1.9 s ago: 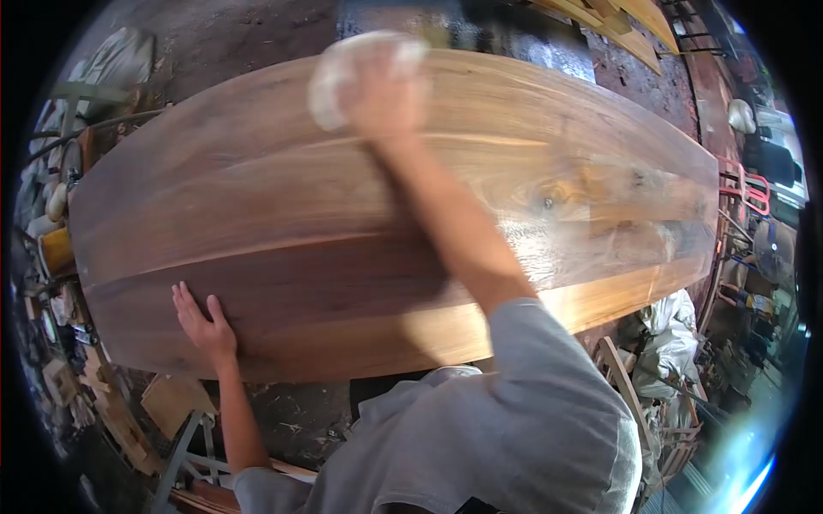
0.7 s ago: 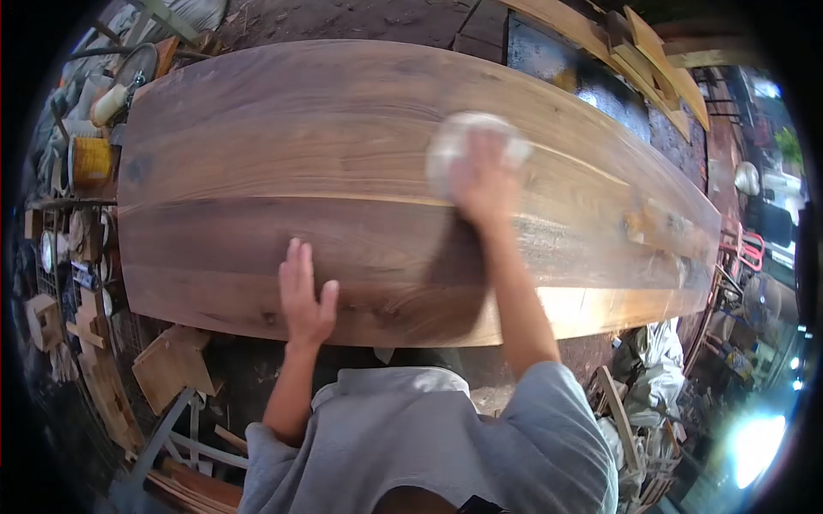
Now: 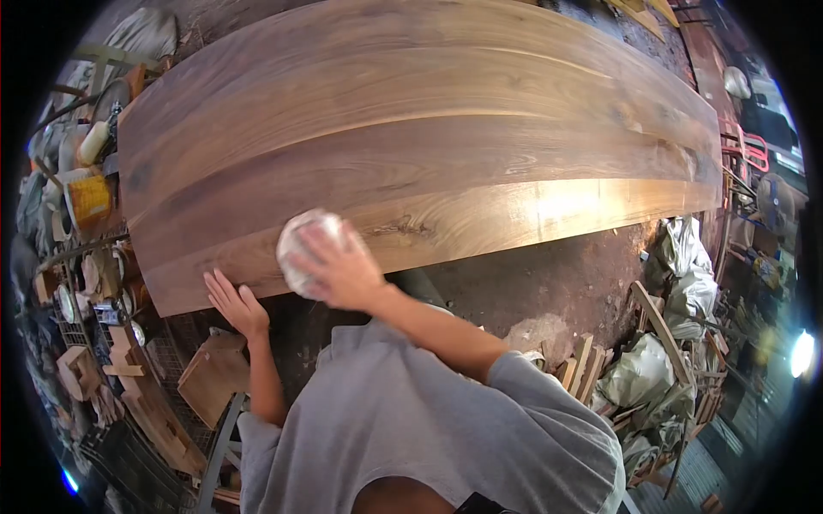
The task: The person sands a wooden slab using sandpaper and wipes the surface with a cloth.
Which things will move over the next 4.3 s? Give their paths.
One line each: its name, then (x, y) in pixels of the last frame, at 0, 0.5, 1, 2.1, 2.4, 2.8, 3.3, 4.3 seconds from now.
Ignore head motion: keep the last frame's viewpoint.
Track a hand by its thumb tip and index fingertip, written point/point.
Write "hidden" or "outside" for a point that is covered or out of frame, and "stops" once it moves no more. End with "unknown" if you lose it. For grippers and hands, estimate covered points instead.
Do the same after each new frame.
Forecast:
white cloth: (314, 252) (480, 80) (425, 192) (268, 126) (126, 199) (257, 42) (121, 120) outside
left hand: (242, 286)/(215, 273) (305, 365)/(303, 363) (260, 341)/(261, 337) (212, 366)/(218, 364) (146, 318)/(157, 311) (136, 271)/(157, 269) (137, 272)/(158, 271) (105, 125)/(104, 117)
right hand: (321, 279)/(304, 243) (460, 102)/(467, 80) (408, 208)/(422, 176) (256, 135)/(269, 109) (127, 214)/(124, 184) (252, 58)/(255, 33) (114, 132)/(116, 111) outside

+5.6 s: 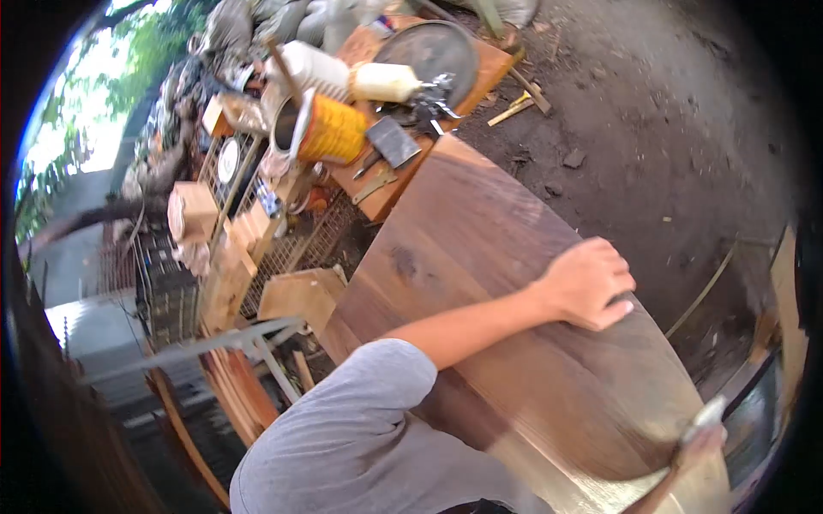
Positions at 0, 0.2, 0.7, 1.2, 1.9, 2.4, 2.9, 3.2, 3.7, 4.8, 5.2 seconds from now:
white cloth: (706, 419) (605, 287) (603, 278) (701, 387) outside (639, 501) (717, 448) (730, 482) hidden hidden hidden
folded gray sandpaper: (392, 141) (392, 141) (392, 141) (387, 141) (546, 497) outside outside outside outside hidden hidden
left hand: (624, 306)/(623, 290) (570, 361)/(585, 345) (324, 295)/(327, 285) (388, 147)/(386, 154) (526, 505)/(526, 503) (639, 496)/(656, 489) (726, 443)/(733, 424) (736, 483)/(746, 466) unknown
right hand: (706, 428)/(717, 420) (613, 311)/(632, 281) (611, 286)/(629, 278) (689, 397)/(695, 396) outside outside outside outside outside unknown

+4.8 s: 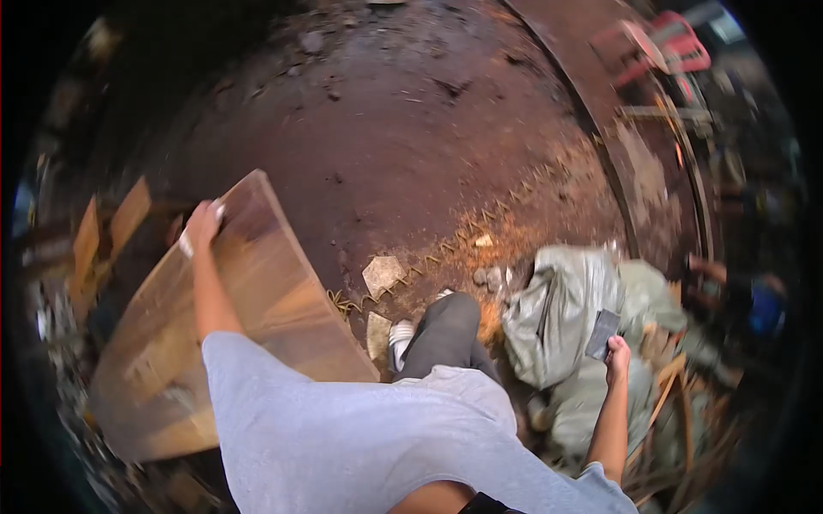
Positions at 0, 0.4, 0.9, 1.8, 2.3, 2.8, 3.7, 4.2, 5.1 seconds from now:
white cloth: (199, 229) (218, 206) (218, 183) (195, 280) (166, 282) (160, 267) stops
folded gray sandpaper: (603, 335) (504, 155) (410, 58) (223, 155) (225, 163) (205, 143) (209, 137) stops
left hand: (213, 204)/(212, 204) (238, 180)/(237, 182) (241, 156)/(233, 156) (184, 268)/(181, 288) (159, 273)/(152, 286) (197, 147)/(198, 150) (206, 144)/(200, 150) (207, 139)/(208, 141) (219, 129)/(239, 124)
right hand: (606, 339)/(606, 341) (515, 151)/(511, 153) (417, 53)/(415, 57) (223, 145)/(224, 155) (225, 155)/(222, 168) (204, 139)/(207, 153) (210, 127)/(213, 137) stops

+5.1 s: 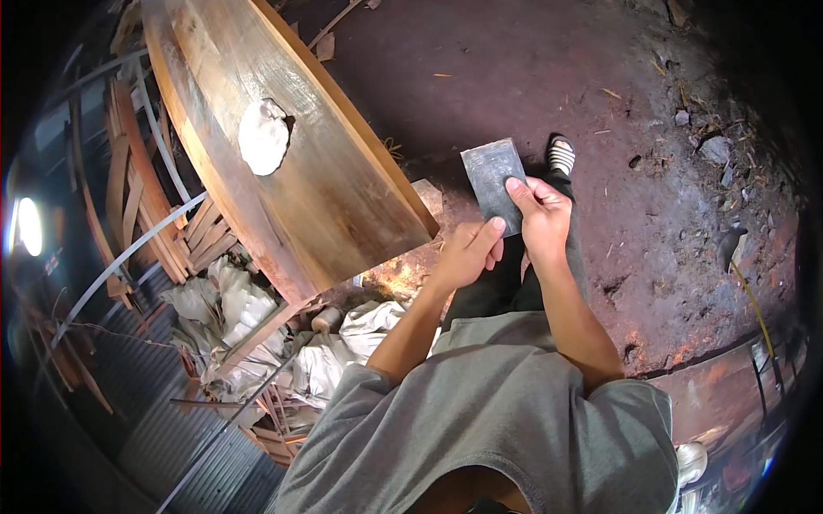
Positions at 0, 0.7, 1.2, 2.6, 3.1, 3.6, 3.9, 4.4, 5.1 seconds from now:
white cloth: (264, 136) (264, 134) (378, 192) (256, 134) (256, 131) (257, 132) (257, 131) (247, 101) (234, 67)
folded gray sandpaper: (496, 186) (438, 170) (450, 165) (344, 118) (352, 123) (397, 177) (390, 168) (358, 128) (343, 129)
left hand: (496, 214)/(495, 253) (277, 121)/(256, 111) (406, 218)/(408, 192) (269, 113)/(251, 105) (268, 113)/(250, 105) (267, 114)/(250, 105) (266, 110)/(248, 103) (256, 76)/(238, 73) (245, 45)/(228, 46)
right hand: (511, 183)/(504, 182) (435, 187)/(446, 150) (445, 175)/(452, 149) (337, 142)/(354, 104) (345, 147)/(360, 112) (386, 207)/(397, 164) (383, 195)/(394, 155) (352, 155)/(363, 117) (332, 143)/(338, 100)

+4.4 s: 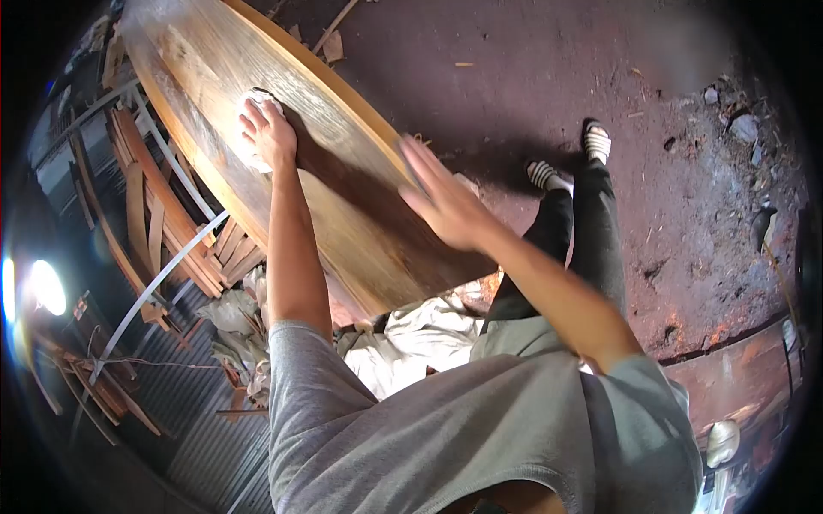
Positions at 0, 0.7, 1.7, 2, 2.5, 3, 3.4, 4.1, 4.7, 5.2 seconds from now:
white cloth: (262, 128) (237, 93) (225, 82) (225, 83) (224, 85) (231, 85) (231, 16) (287, 49) (304, 87) (237, 31)
folded gray sandpaper: (408, 162) (392, 166) (224, 5) (261, 38) (337, 114) (278, 49) (580, 252) (630, 228) (521, 196) (405, 168)
left hand: (268, 101)/(245, 100) (247, 68)/(227, 71) (242, 61)/(223, 64) (243, 62)/(223, 65) (242, 61)/(222, 64) (246, 59)/(225, 58) (254, 7)/(255, 1) (321, 61)/(321, 59) (335, 89)/(338, 83) (260, 16)/(219, 14)
right hand: (407, 196)/(411, 146) (381, 184)/(379, 129) (220, 21)/outside (255, 52)/(250, 19) (327, 119)/(321, 75) (278, 71)/(281, 35) (571, 268)/(583, 233) (632, 233)/(633, 215) (531, 226)/(537, 192) (406, 203)/(403, 148)

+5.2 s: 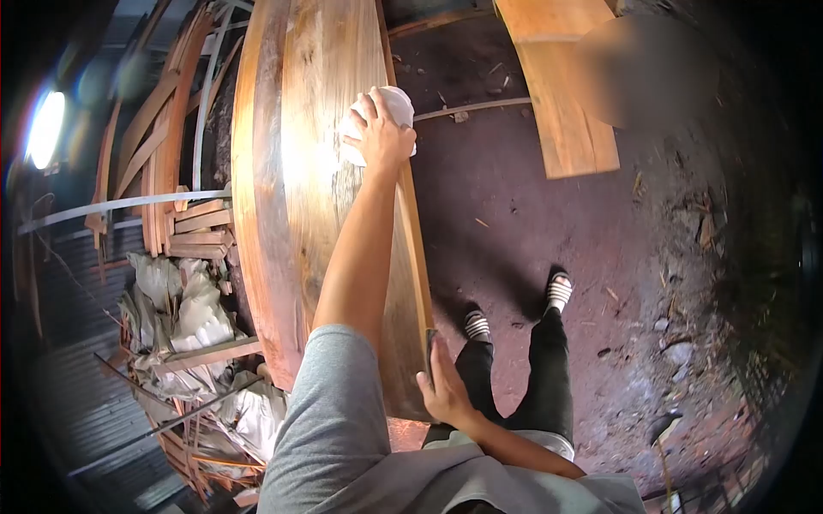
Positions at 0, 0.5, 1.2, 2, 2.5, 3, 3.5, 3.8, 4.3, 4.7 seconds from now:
white cloth: (378, 125) (369, 42) (310, 34) (309, 28) (308, 29) (308, 29) (308, 28) (309, 27) hidden hidden
folded gray sandpaper: (431, 353) (411, 246) (367, 10) outside outside outside outside outside outside (371, 62)
left hand: (405, 130)/(379, 90) (388, 45)/(362, 26) (322, 23)/(305, 22) stops
right hand: (420, 375)/(437, 340) (396, 265)/(418, 227) (355, 21)/(372, 1) outside outside outside outside outside outside (364, 70)/(379, 42)

